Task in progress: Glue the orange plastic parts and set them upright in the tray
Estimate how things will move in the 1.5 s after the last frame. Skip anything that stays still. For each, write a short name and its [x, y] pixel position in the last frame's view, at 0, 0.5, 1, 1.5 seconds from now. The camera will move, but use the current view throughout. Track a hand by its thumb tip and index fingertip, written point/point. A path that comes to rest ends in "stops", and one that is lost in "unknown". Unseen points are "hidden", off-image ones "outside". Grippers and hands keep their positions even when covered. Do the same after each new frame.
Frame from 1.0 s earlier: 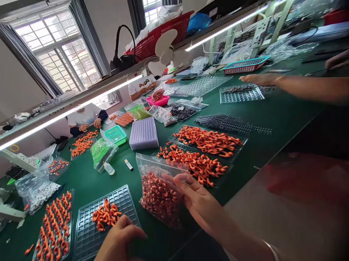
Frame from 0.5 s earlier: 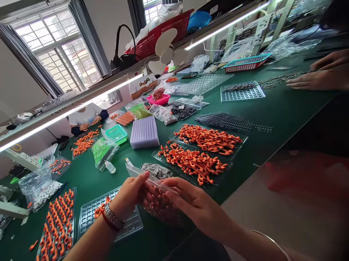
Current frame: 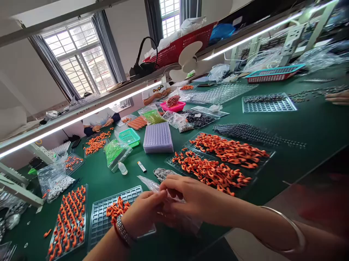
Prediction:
clear bag of copper-colored parts: [173, 214] [171, 219] [172, 203] [168, 213]
left hand: [168, 192]/[175, 205] [167, 195]/[172, 219] [166, 199]/[172, 224] [170, 216]/[174, 244]
right hand: [169, 205]/[167, 201] [168, 209]/[170, 208] [161, 179]/[173, 187] [165, 205]/[167, 209]

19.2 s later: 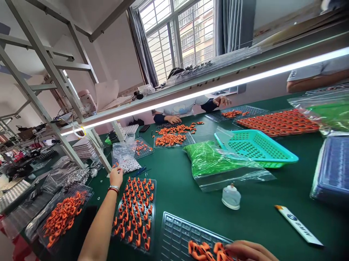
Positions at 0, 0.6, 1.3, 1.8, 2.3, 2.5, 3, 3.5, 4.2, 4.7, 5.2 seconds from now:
clear bag of white plastic parts: [126, 157] [124, 154] [178, 196] [184, 212] [183, 210] [184, 210] [184, 210] [185, 209] [185, 211] [184, 210] [182, 210]
left hand: [125, 168]/[123, 166] [123, 155]/[120, 154] [166, 210]/[159, 213] [166, 214]/[160, 212] [166, 215]/[159, 212] [168, 217]/[161, 217] [169, 220]/[161, 223] [170, 220]/[162, 225] [170, 221]/[163, 225] [169, 220]/[162, 223] [169, 222]/[161, 222]

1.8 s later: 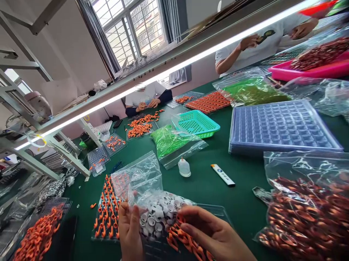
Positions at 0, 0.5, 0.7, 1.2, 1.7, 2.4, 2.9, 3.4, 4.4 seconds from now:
left hand: [134, 207]/[131, 206] [134, 207]/[130, 206] [134, 209]/[132, 210] [134, 212]/[131, 217] stops

